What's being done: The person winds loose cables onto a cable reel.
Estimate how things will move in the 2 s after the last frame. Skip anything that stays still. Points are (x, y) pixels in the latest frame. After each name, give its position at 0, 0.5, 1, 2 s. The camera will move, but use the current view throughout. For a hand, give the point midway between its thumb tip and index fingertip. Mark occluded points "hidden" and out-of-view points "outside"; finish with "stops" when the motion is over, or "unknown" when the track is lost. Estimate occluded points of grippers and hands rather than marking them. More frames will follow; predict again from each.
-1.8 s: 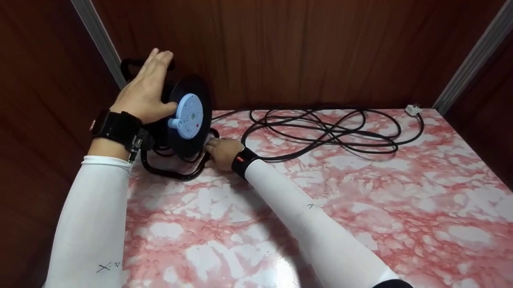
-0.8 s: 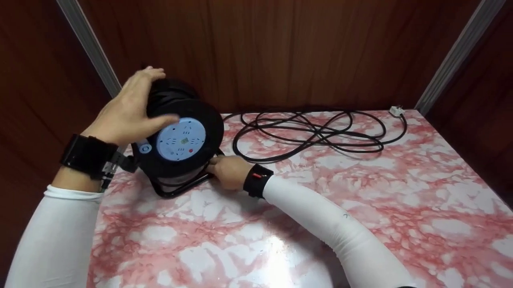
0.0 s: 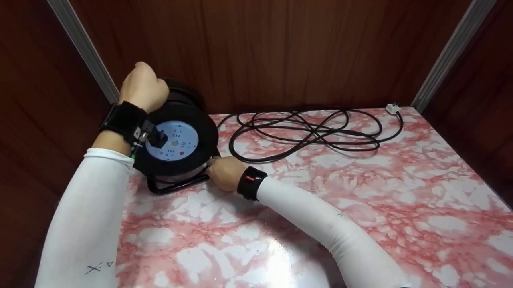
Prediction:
black cable reel with blue socket face: (173, 134) (174, 138) (180, 143) (181, 143)
left hand: (151, 65) (162, 72) (170, 77) (171, 79)
right hand: (218, 174) (218, 190) (222, 198) (229, 159)

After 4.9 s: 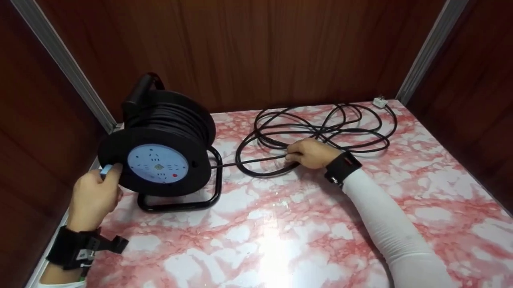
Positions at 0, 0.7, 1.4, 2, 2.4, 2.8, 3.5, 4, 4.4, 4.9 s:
black cable reel with blue socket face: (160, 146) (162, 147) (160, 146) (162, 146) (170, 143) (170, 143) (169, 141) (170, 142) (170, 142) (171, 138)
left hand: (125, 174) (123, 155) (193, 156) (209, 175) (215, 180) (214, 182) (211, 186) (210, 188) (206, 189) (204, 186)
right hand: (294, 157) (282, 166) (236, 174) (218, 178) (221, 175) (243, 172) (292, 154) (295, 158) (292, 159) (289, 159)

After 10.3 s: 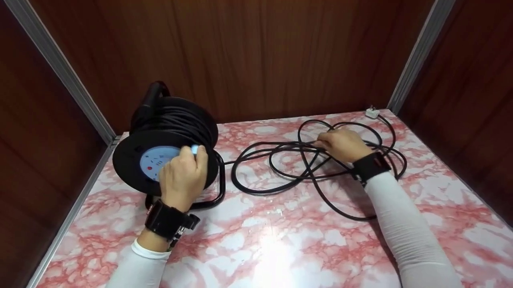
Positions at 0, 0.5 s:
left hand: (202, 155) (215, 168)
right hand: (323, 141) (350, 117)

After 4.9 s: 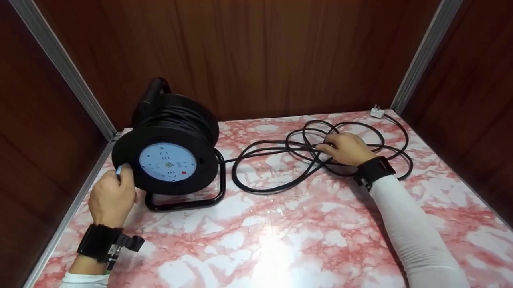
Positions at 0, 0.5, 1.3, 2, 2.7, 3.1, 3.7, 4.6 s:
left hand: (130, 173) (131, 151) (143, 143) (150, 144) (175, 142) (202, 150) (212, 159) (214, 164)
right hand: (326, 146) (311, 150) (309, 152) (323, 148) (324, 142) (322, 150) (312, 158) (320, 146)

